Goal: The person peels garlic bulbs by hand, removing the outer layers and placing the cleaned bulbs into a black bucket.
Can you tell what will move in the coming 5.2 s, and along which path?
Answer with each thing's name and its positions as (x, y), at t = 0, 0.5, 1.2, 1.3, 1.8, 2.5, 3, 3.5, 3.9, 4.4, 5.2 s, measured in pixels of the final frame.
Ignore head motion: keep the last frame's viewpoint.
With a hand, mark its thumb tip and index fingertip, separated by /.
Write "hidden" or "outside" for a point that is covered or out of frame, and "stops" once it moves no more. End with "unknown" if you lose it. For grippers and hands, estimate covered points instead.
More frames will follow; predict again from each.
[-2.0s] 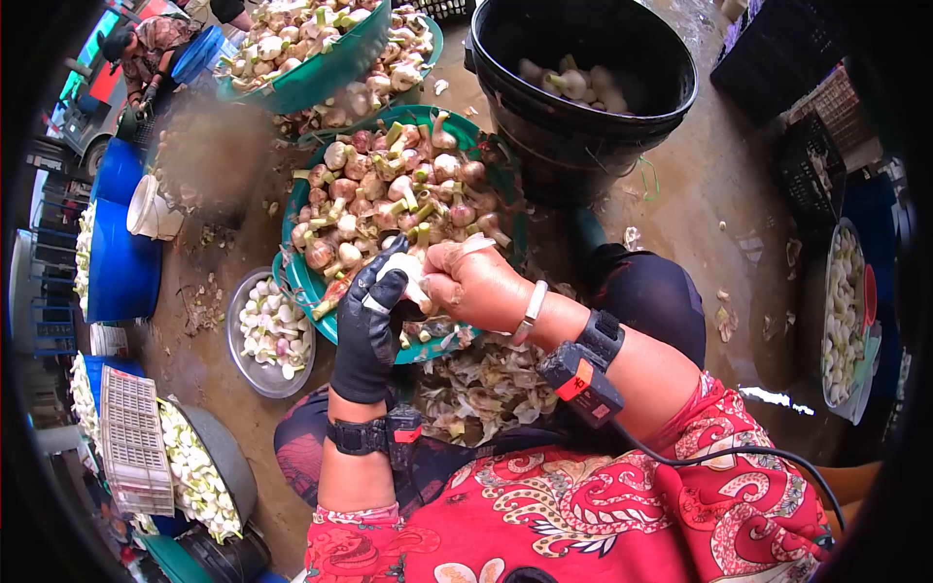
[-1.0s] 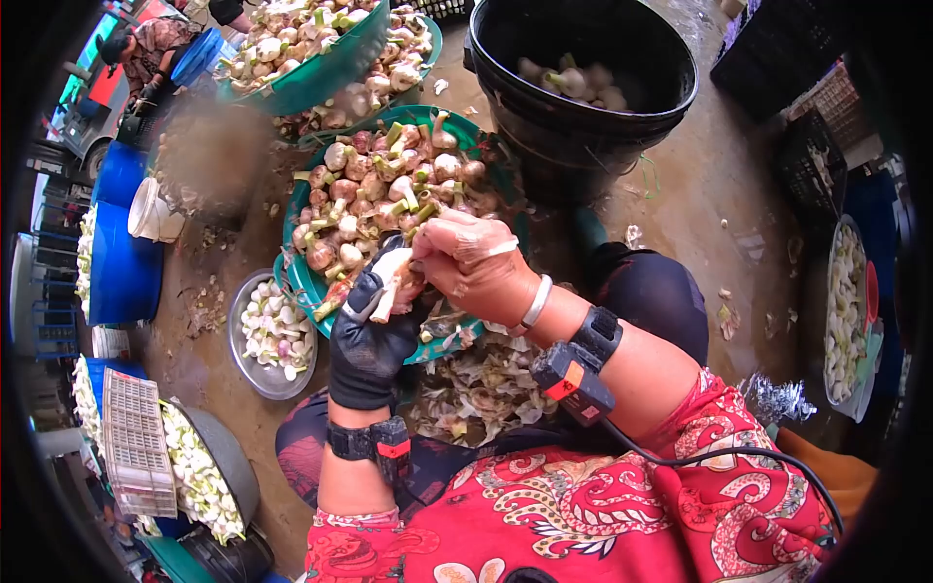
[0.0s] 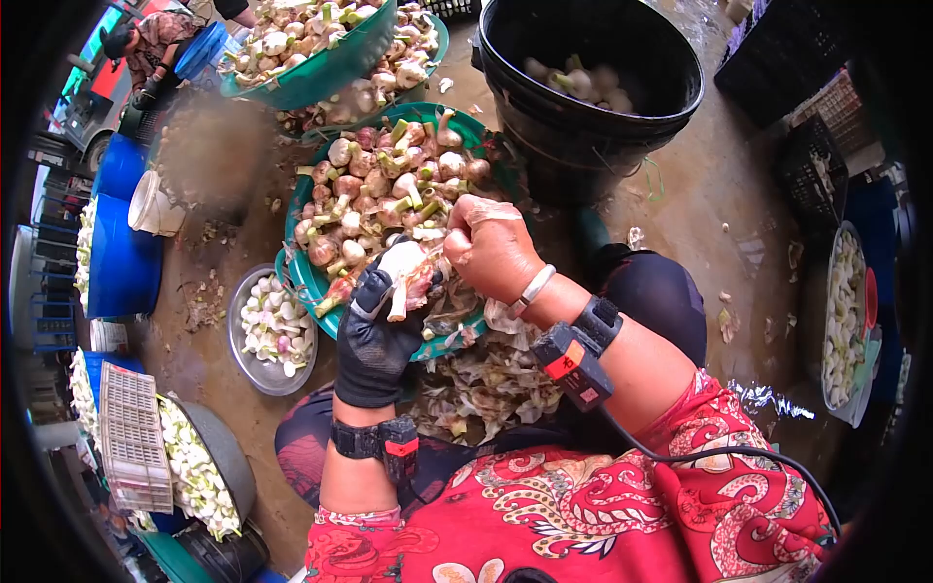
small pinkish garlic bulb: (407, 270) (388, 272) (390, 266) (393, 270) (403, 277) (394, 278) (378, 284) hidden hidden hidden hidden
left hand: (374, 277)/(398, 246) (349, 277)/(379, 245) (359, 272)/(383, 243) (364, 273)/(390, 246) (427, 297)/(405, 249) (369, 285)/(392, 249) (351, 291)/(374, 262) (278, 318)/(290, 306) (442, 329)/(431, 305) (485, 282)/(485, 270) (495, 276)/(495, 266)
right hand: (453, 232)/(455, 230) (462, 208)/(449, 208) (406, 296)/(406, 271) (411, 288)/(414, 274) (425, 283)/(428, 276) (419, 259)/(419, 237) (421, 292)/(407, 273) (458, 284)/(447, 284) (487, 280)/(483, 259) (514, 198)/(518, 183) (538, 204)/(542, 190)

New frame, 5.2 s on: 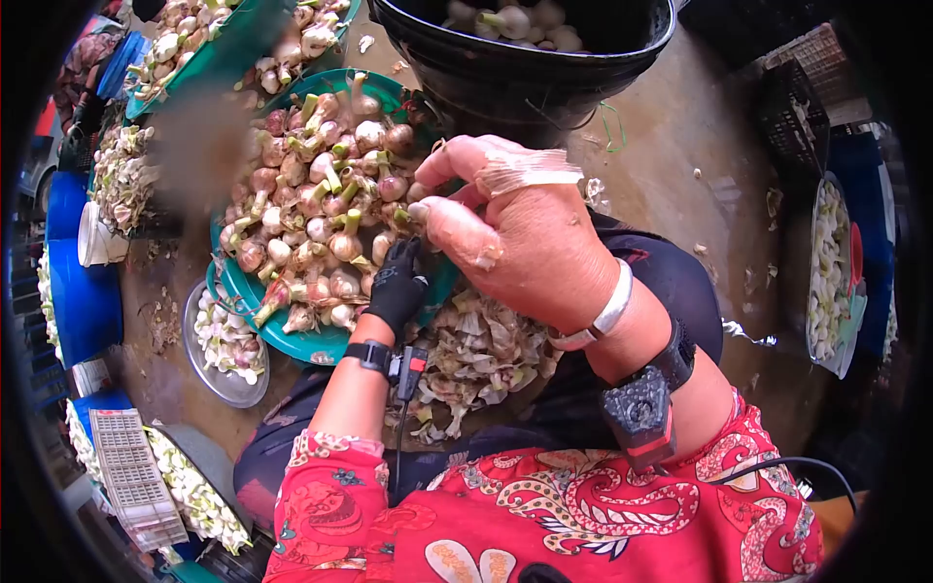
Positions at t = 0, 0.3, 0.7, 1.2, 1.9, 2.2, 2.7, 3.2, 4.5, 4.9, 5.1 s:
garlic bulb with green stem: hidden hidden hidden (401, 217) (306, 292) (266, 305) (267, 299) (272, 275) (321, 305) (259, 271) (275, 253)
left hand: (430, 261)/(430, 248) (484, 284)/(488, 267) (430, 229)/(427, 208) (380, 237)/(387, 223) (252, 322)/(264, 270) (220, 310)/(239, 276) (238, 319)/(245, 285) (254, 309)/(259, 278) (300, 317)/(296, 281) (217, 293)/(235, 266) (243, 289)/(254, 252)
right hand: (433, 205)/(440, 182) (444, 200)/(444, 177) (451, 196)/(455, 170) (409, 248)/(404, 179) (318, 325)/(279, 252) (288, 348)/(222, 268) (260, 292)/(256, 277) (253, 305)/(249, 259) (302, 229)/(311, 242) (365, 292)/(365, 305) (364, 328)/(370, 309)

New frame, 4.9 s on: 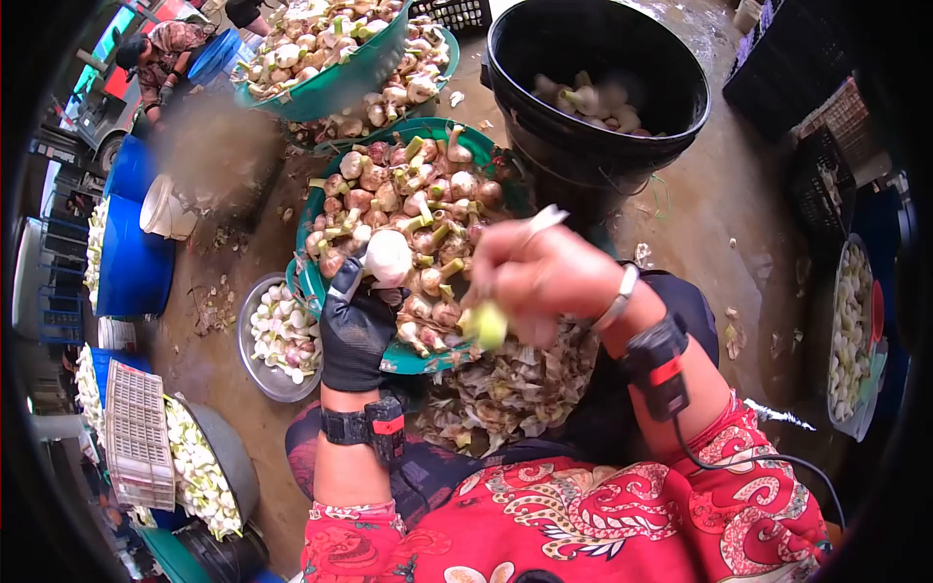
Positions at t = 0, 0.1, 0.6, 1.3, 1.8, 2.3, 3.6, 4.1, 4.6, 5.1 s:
garlic bulb with green stem: (388, 257) (409, 244) (450, 242) (451, 241) (456, 244) (557, 66) hidden hidden hidden hidden
large garlic bulb with green stem: hidden hidden hidden hidden hidden hidden (435, 269) (429, 258) (430, 297) (434, 280)
left hand: (347, 264)/(366, 248) (376, 264)/(389, 241) (456, 284)/(457, 245) (449, 278)/(452, 240) (439, 286)/(460, 261) (435, 112)/(491, 100) (396, 275)/(404, 258) (392, 288)/(396, 268) (395, 308)/(399, 293) (397, 300)/(400, 287)
right hand: (501, 268)/(497, 278) (476, 308)/(482, 295) (472, 244)/(480, 242) (496, 223)/(497, 221) (505, 220)/(507, 223) (510, 301)/(504, 294) (424, 309)/(423, 233) (419, 281)/(412, 224) (426, 266)/(413, 275) (415, 303)/(418, 264)

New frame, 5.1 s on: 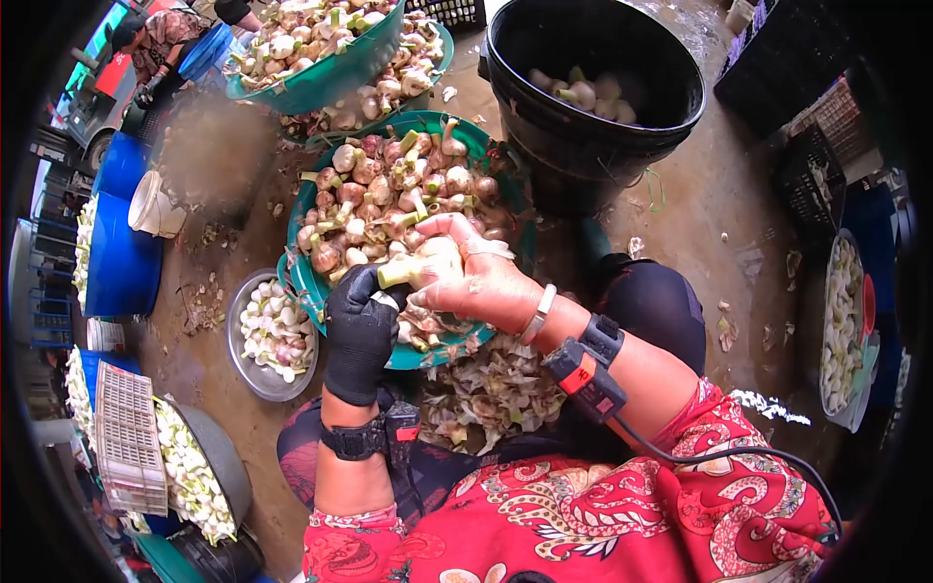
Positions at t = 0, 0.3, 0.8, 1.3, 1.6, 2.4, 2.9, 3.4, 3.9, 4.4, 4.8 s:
large garlic bulb with green stem: (437, 267) (446, 303) (441, 257) (394, 258) (427, 254) (476, 262) hidden hidden hidden hidden hidden
garlic bulb with long stem: hidden hidden hidden hidden hidden hidden (479, 300) (462, 262) (446, 271) (430, 279) (432, 275)
left hand: (398, 289)/(401, 275) (405, 293)/(407, 280) (410, 287)/(401, 247) (363, 283)/(375, 265) (396, 273)/(410, 258) (445, 278)/(454, 259) (471, 299)/(468, 274) (443, 273)/(445, 264) (408, 270)/(418, 256) (392, 286)/(400, 273) (400, 287)/(404, 268)
right hand: (420, 289)/(421, 251) (447, 278)/(426, 309) (432, 280)/(442, 202) (528, 175)/(502, 171) (513, 319)/(517, 295) (566, 201)/(563, 225) (546, 308)/(548, 307) (528, 331)/(534, 302) (439, 311)/(426, 236) (427, 272)/(413, 242) (419, 271)/(409, 237)

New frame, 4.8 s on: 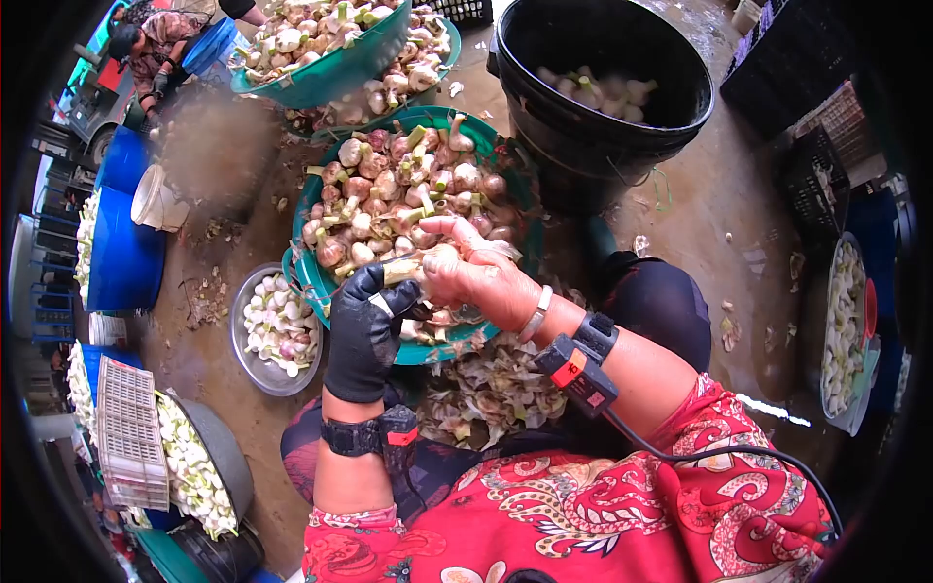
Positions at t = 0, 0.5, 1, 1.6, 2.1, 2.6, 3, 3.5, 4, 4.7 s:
garlic bulb with long stem: (442, 271) (448, 264) (490, 291) (488, 277) (418, 262) (438, 256) (476, 248) (448, 240) (477, 233) (481, 242)
left hand: (409, 284)/(413, 264) (416, 296)/(420, 278) (428, 321)/(435, 304) (455, 293)/(453, 261) (391, 280)/(398, 264) (398, 260)/(422, 247) (442, 267)/(438, 250) (410, 255)/(434, 232) (466, 263)/(472, 229) (468, 270)/(451, 226)
right hand: (429, 267)/(419, 233) (437, 273)/(436, 248) (488, 267)/(454, 301) (477, 227)/(457, 218) (529, 306)/(512, 298) (547, 196)/(540, 199) (493, 233)/(501, 250) (520, 230)/(514, 209) (508, 236)/(506, 222) (506, 251)/(515, 242)

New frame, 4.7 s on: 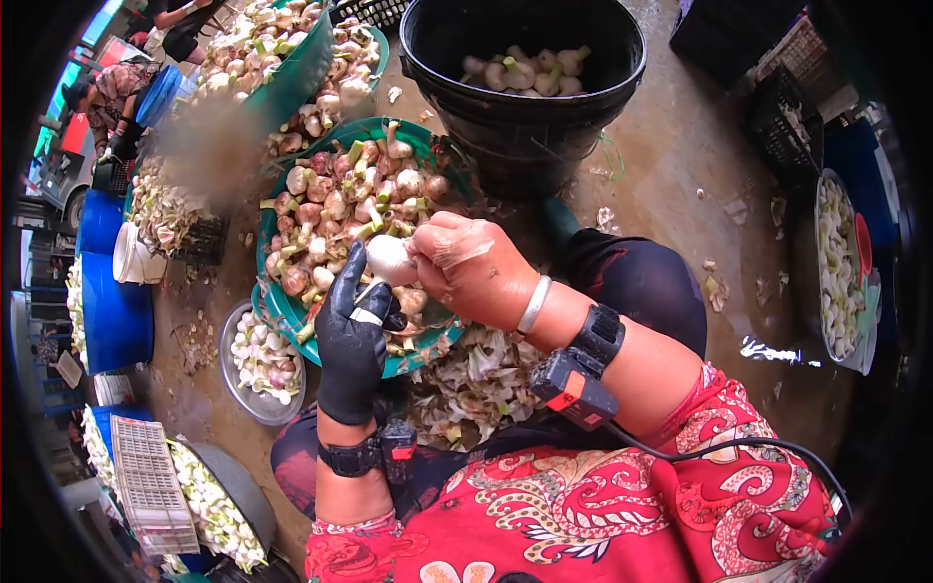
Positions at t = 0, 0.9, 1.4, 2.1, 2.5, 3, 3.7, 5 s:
garlic bulb with long stem: (391, 259) (396, 267) (399, 265) (555, 50) hidden hidden hidden hidden
round garlic bulb: hidden hidden hidden hidden (451, 290) (374, 274) (342, 290) (372, 314)
left hand: (382, 290)/(364, 247) (380, 303)/(373, 280) (385, 300)/(375, 272) (416, 258)/(412, 240) (461, 293)/(460, 277) (352, 290)/(362, 240) (367, 300)/(340, 261) (369, 338)/(377, 274)
right hand: (416, 265)/(421, 254) (407, 274)/(417, 236) (428, 236)/(425, 242) (456, 255)/(478, 259) (468, 233)/(477, 228) (391, 270)/(383, 257) (365, 285)/(362, 277) (391, 263)/(388, 255)

